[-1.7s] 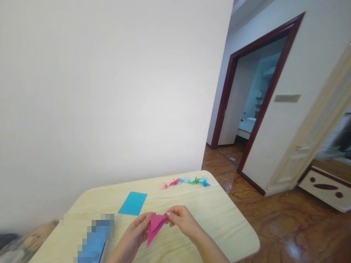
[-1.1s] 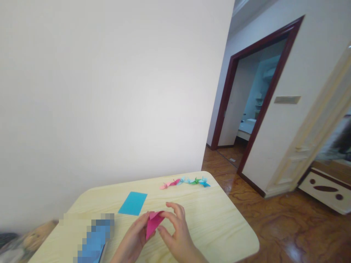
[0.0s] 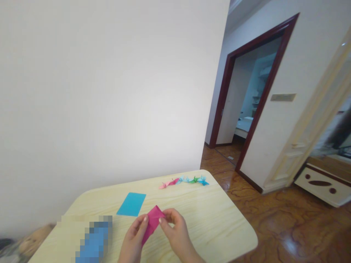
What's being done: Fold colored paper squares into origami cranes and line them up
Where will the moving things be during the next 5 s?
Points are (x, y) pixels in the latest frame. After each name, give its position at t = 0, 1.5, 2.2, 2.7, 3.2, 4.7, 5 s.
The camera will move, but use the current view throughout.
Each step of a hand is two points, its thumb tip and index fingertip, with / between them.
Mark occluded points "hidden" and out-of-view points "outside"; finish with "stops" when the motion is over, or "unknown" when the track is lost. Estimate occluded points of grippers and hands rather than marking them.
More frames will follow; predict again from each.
magenta origami paper: (152, 221) (156, 226) (161, 231) (161, 234) (157, 226) (155, 228) (156, 230)
left hand: (150, 217)/(152, 215) (152, 224)/(154, 224) (156, 232)/(156, 233) (154, 226)/(154, 232) (154, 226)/(153, 231) (153, 229)/(152, 228) (154, 231)/(154, 229)
right hand: (159, 219)/(160, 217) (165, 214)/(166, 220) (157, 229)/(157, 226) (171, 209)/(171, 212) (151, 232)/(158, 215) (160, 227)/(161, 219) (159, 230)/(160, 220)

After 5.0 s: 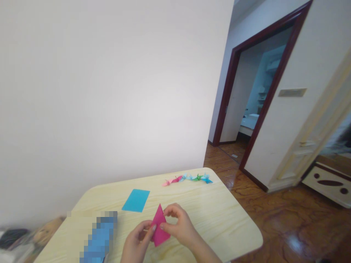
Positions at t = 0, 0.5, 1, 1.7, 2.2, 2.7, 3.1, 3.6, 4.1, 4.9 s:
magenta origami paper: (160, 226) (161, 226) (159, 227) (159, 227) (157, 225) (155, 222) (153, 220) (154, 223) stops
left hand: (158, 227)/(158, 226) (158, 228)/(159, 226) (158, 231)/(159, 229) (156, 229)/(158, 223) (153, 227)/(159, 221) (150, 226)/(154, 219) (149, 223)/(151, 217) (148, 223)/(151, 219) (149, 224)/(151, 220) (150, 224)/(149, 217)
right hand: (163, 226)/(164, 216) (165, 222)/(166, 219) (163, 228)/(163, 215) (165, 233)/(157, 230) (161, 237)/(154, 231) (156, 236)/(154, 231) (159, 234)/(154, 234) (161, 220)/(158, 215) (163, 223)/(159, 213) (161, 224)/(160, 222)

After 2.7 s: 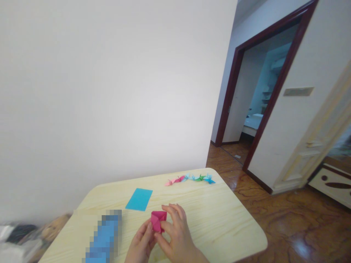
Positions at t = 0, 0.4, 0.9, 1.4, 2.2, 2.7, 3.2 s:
left hand: (153, 224)/(157, 218) (152, 222)/(154, 216) (152, 222)/(154, 218) (153, 222)/(154, 219) (153, 222)/(152, 215) (150, 219)/(149, 213) (153, 224)/(146, 213)
right hand: (159, 234)/(157, 230) (162, 232)/(157, 232) (164, 219)/(161, 214) (166, 223)/(162, 213) (164, 223)/(163, 221) (165, 223)/(166, 212) (164, 222)/(164, 219)

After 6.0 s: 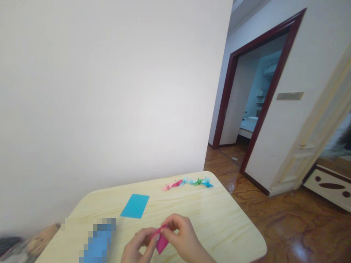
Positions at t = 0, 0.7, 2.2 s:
right hand: (162, 230)/(161, 229) (164, 232)/(163, 230) (163, 235)/(162, 239)

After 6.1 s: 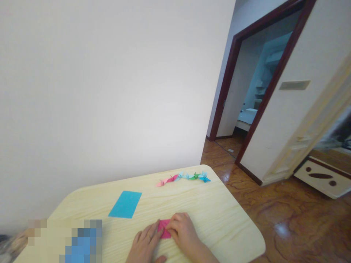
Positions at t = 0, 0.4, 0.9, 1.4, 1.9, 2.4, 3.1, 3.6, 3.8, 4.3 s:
left hand: (160, 256)/(164, 229) (159, 260)/(165, 229) (158, 259)/(165, 228) (155, 260)/(163, 229) (158, 255)/(164, 224) (160, 246)/(166, 223) (160, 245)/(165, 225) (149, 232)/(161, 222) (158, 235)/(163, 226) (159, 249)/(165, 232)
right hand: (168, 230)/(166, 232) (168, 229)/(167, 233) (168, 231)/(166, 233) (169, 229)/(166, 233) (169, 229)/(167, 232) (168, 233)/(167, 234) (174, 246)/(170, 232) (173, 230)/(166, 230) (173, 227)/(165, 225) (173, 229)/(165, 223)

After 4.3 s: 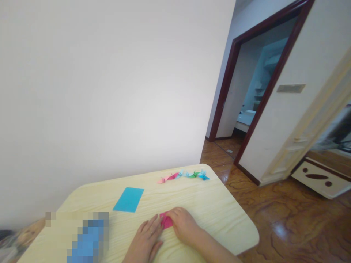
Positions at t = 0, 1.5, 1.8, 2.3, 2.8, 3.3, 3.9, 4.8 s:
left hand: (160, 240)/(166, 225) (161, 229)/(169, 225) (166, 222)/(170, 225) (165, 223)/(169, 220) (164, 223)/(171, 217) (168, 223)/(172, 216) (165, 243)/(172, 220) (163, 238)/(171, 222)
right hand: (174, 222)/(166, 217) (179, 215)/(170, 213) (173, 215)/(169, 217) (171, 213)/(171, 214) (172, 212)/(172, 212) (171, 212)/(171, 212) (171, 209)/(172, 204) (175, 205)/(172, 205)

